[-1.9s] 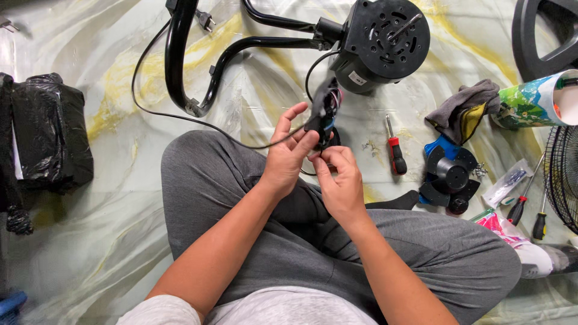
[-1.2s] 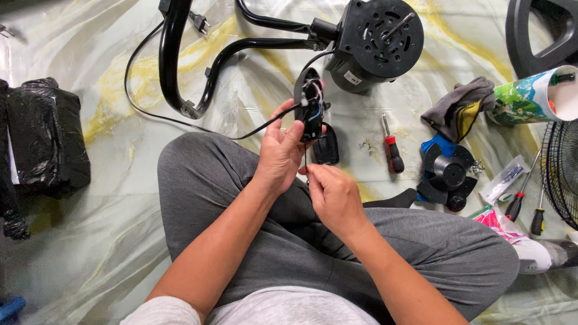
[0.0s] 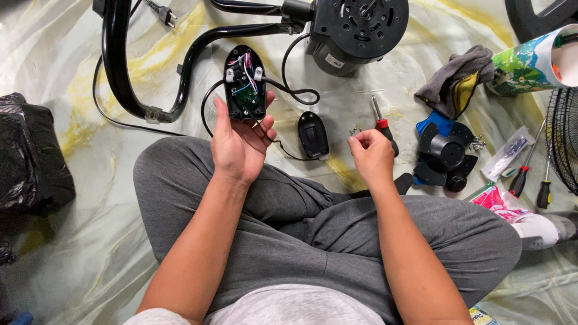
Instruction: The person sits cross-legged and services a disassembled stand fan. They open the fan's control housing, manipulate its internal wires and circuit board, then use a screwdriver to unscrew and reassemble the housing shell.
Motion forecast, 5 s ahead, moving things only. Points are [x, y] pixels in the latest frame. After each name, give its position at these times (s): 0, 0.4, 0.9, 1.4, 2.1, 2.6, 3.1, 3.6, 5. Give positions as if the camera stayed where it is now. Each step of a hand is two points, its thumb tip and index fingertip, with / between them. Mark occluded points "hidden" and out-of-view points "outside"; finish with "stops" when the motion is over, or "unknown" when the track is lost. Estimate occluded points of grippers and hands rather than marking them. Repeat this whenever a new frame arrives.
black oval fan control housing with wiring: [245, 84] [279, 104] [308, 130] [332, 109] [329, 120] [327, 114] [265, 68] [289, 85] [308, 117]
black plastic housing back cover: [312, 135] [312, 135] hidden hidden [355, 125] [355, 125] [313, 146] [358, 149] [361, 133]
left hand: [213, 98]/[255, 88] [251, 114]/[285, 111] [281, 134]/[314, 135] [331, 113]/[338, 114] [328, 122]/[335, 126] [325, 123]/[332, 127] [237, 75]/[273, 71] [258, 92]/[301, 82] [286, 125]/[310, 110]
right hand: [347, 127]/[352, 134] [318, 139]/[329, 128] [331, 120]/[336, 100] [354, 92]/[350, 85] [357, 92]/[351, 76] [354, 95]/[352, 79] [320, 143]/[330, 133] [362, 136]/[352, 134] [362, 135]/[369, 112]

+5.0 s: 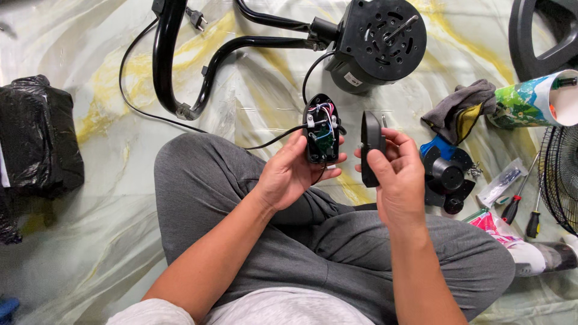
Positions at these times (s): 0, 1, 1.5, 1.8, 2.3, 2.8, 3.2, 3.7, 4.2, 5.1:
black oval fan control housing with wiring: [322, 129] [323, 138] [323, 138] [322, 138] [319, 143] [321, 144] [324, 140] [324, 140] [312, 146] [305, 145]
black plastic housing back cover: [371, 149] [340, 138] [339, 138] [338, 138] [336, 143] [337, 145] [338, 140] [337, 141] [323, 147] [313, 147]
left hand: [300, 135]/[324, 123] [325, 160]/[319, 117] [328, 161]/[321, 116] [328, 164]/[319, 116] [316, 152]/[336, 140] [304, 145]/[337, 144] [321, 154]/[325, 134] [323, 156]/[327, 133] [319, 151]/[321, 146] [309, 146]/[312, 143]
right hand: [372, 151]/[379, 130] [329, 149]/[356, 121] [328, 151]/[353, 122] [336, 152]/[352, 121] [348, 139]/[360, 120] [341, 143]/[341, 122] [337, 143]/[348, 114] [335, 142]/[345, 114] [329, 145]/[333, 123] [375, 140]/[374, 137]

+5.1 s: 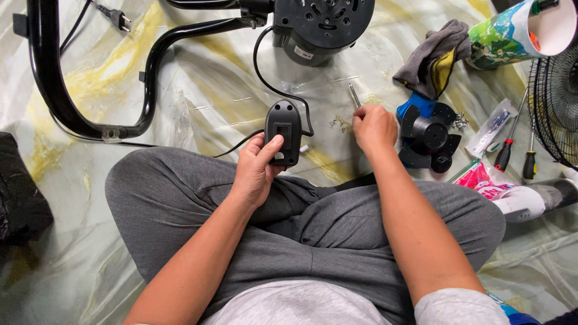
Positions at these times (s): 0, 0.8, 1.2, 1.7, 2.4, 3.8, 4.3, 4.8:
black plastic housing back cover: [284, 133] [288, 134] [291, 136] [294, 137] [296, 138] [284, 140] [281, 138] [282, 133]
screwdriver with thick red and black handle: [359, 106] [359, 106] [359, 106] [359, 106] [359, 106] [359, 106] [367, 113] [343, 129]
small silver screw: hidden hidden [328, 107] [304, 115] [305, 115] [289, 116] [286, 114] [288, 110]
left hand: [278, 134]/[283, 129] [291, 143]/[291, 129] [293, 146]/[294, 131] [298, 150]/[297, 134] [296, 149]/[298, 135] [286, 135]/[291, 130] [284, 130]/[287, 124] [288, 128]/[286, 118]
right hand: [350, 110]/[349, 107] [337, 115]/[341, 114] [327, 106]/[329, 105] [309, 119]/[308, 112] [310, 115]/[309, 112] [314, 117]/[312, 107] [358, 120]/[374, 109] [356, 137]/[361, 119]

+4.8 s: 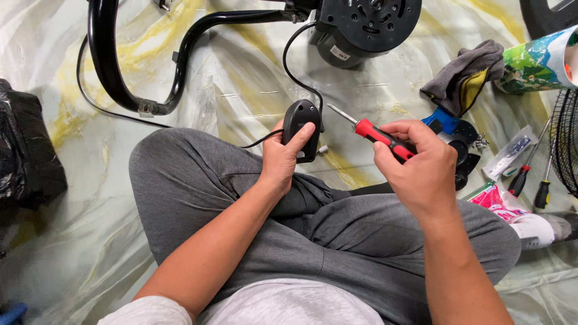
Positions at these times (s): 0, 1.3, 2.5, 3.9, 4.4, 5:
screwdriver with thick red and black handle: [372, 133] [357, 130] [359, 125] stops
right hand: [379, 143]/[386, 126] [364, 139]/[380, 118] [376, 133]/[400, 118] [377, 125]/[402, 128] [379, 126]/[397, 133] [377, 130]/[400, 125]

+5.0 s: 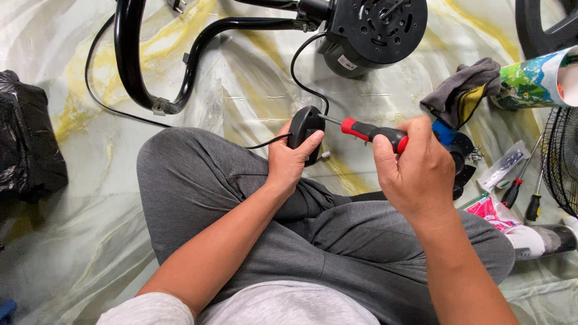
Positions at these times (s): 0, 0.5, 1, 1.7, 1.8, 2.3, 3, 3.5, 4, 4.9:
black oval fan control housing with wiring: [294, 134] [294, 134] [292, 132] [289, 123] [286, 122] [292, 121] [298, 119] [302, 118] [307, 117] [308, 118]
black plastic housing back cover: [309, 134] [308, 134] [305, 133] [296, 124] [293, 123] [297, 122] [306, 119] [310, 116] [314, 116] [316, 117]
screwdriver with thick red and black handle: [363, 131] [361, 133] [386, 129] [374, 126] [383, 125] stops
small silver screw: [320, 116] [319, 115] [312, 107] [302, 96] [299, 94] [301, 94] [304, 90] [302, 86] [308, 86] [311, 88]
small silver screw: hidden hidden hidden hidden hidden hidden hidden [364, 128] [319, 147] [314, 146]
left hand: [320, 134]/[313, 118] [320, 134]/[312, 119] [315, 130]/[309, 118] [284, 110]/[306, 110] [279, 106]/[305, 109] [281, 107]/[312, 116] [295, 108]/[316, 115] [305, 122]/[315, 117] [310, 128]/[317, 118] [310, 131]/[318, 121]
right hand: [380, 138]/[403, 135] [372, 137]/[398, 137] [394, 133]/[408, 128] [370, 138]/[370, 125] [371, 132]/[374, 123] [374, 132]/[390, 119] [362, 136]/[365, 135] [362, 128]/[364, 121] [321, 152]/[326, 143] [316, 151]/[323, 140]

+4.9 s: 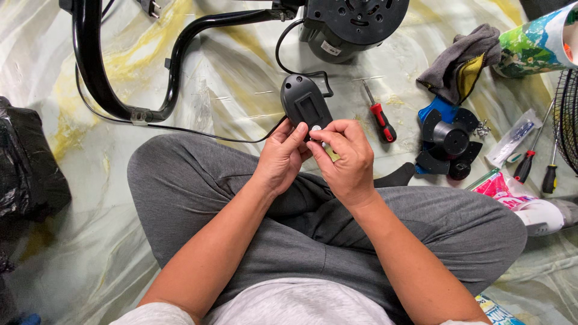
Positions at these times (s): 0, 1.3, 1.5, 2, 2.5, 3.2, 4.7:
black oval fan control housing with wiring: [299, 110] [290, 100] [282, 94] [281, 91] [281, 89] [282, 90] [285, 93]
black plastic housing back cover: [307, 108] [297, 98] [289, 92] [290, 89] [292, 86] [295, 88] [299, 91]
screwdriver with thick red and black handle: [378, 113] [382, 104] [381, 100] [353, 139] [355, 134] [340, 137] [331, 136]
small silver screw: [299, 79] [290, 68] [283, 63] [288, 58] [290, 55] [296, 55] [304, 61]
small silver screw: [308, 138] [298, 129] [290, 124] [290, 121] [292, 120] [298, 121] [300, 123]
left hand: [303, 123]/[311, 112] [289, 105]/[299, 97] [279, 100]/[290, 92] [280, 95]/[296, 83] [273, 91]/[296, 83] [278, 96]/[292, 90] [286, 97]/[293, 85]
right hand: [311, 143]/[316, 131] [381, 116]/[388, 103] [386, 121]/[378, 109] [368, 152]/[371, 131] [368, 146]/[392, 126] [352, 148]/[369, 127] [351, 137]/[357, 115]

